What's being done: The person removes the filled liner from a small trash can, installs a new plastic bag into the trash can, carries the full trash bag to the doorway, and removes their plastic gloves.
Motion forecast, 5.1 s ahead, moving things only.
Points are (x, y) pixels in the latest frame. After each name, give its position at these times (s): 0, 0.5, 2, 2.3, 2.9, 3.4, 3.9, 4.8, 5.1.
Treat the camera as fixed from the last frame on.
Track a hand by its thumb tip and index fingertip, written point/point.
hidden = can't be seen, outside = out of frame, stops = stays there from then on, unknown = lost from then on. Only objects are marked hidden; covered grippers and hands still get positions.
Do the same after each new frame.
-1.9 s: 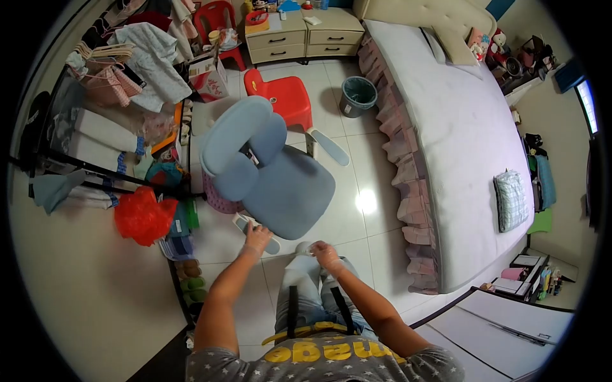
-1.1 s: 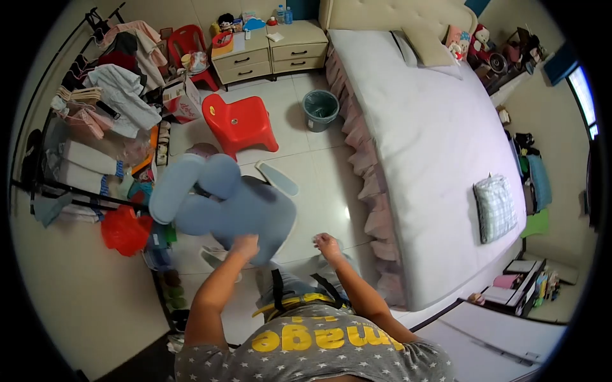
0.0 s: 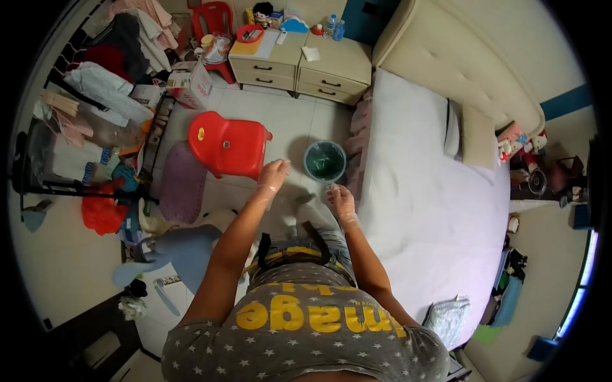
small white folded tissue: (311, 53) (311, 53) (299, 46) (280, 35) (269, 42) (286, 39) stops
left hand: (287, 163)/(286, 170) (294, 83)/(291, 84) (284, 40)/(283, 42) (282, 32)/(280, 35) (265, 42)/(262, 40) (263, 44)/(263, 41) (269, 42)/(271, 39) (323, 135)/(326, 132) (321, 148)/(321, 146)
right hand: (335, 186)/(329, 188) (330, 97)/(327, 100) (299, 49)/(302, 49) (280, 37)/(282, 39) (267, 40)/(270, 42) (284, 38)/(286, 40) (293, 36)/(296, 37) (325, 173)/(330, 181) (329, 175)/(330, 186)

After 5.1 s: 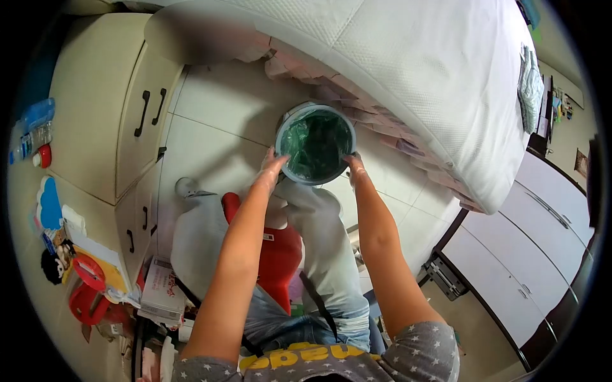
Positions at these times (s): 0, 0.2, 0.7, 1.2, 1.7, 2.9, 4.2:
small trash can with green liner: (316, 144) (293, 136) (214, 112) (211, 107) stops
left hand: (287, 156)/(277, 146) (262, 152)/(252, 147) (193, 154)/(187, 152) (328, 278)/(326, 272) (536, 300)/(528, 297) (527, 277)/(521, 283) (548, 219)/(549, 218)
right hand: (344, 156)/(357, 151) (326, 146)/(332, 137) (253, 122)/(264, 109) (390, 256)/(378, 249) (508, 313)/(505, 306) (523, 282)/(520, 281) (549, 207)/(547, 201)

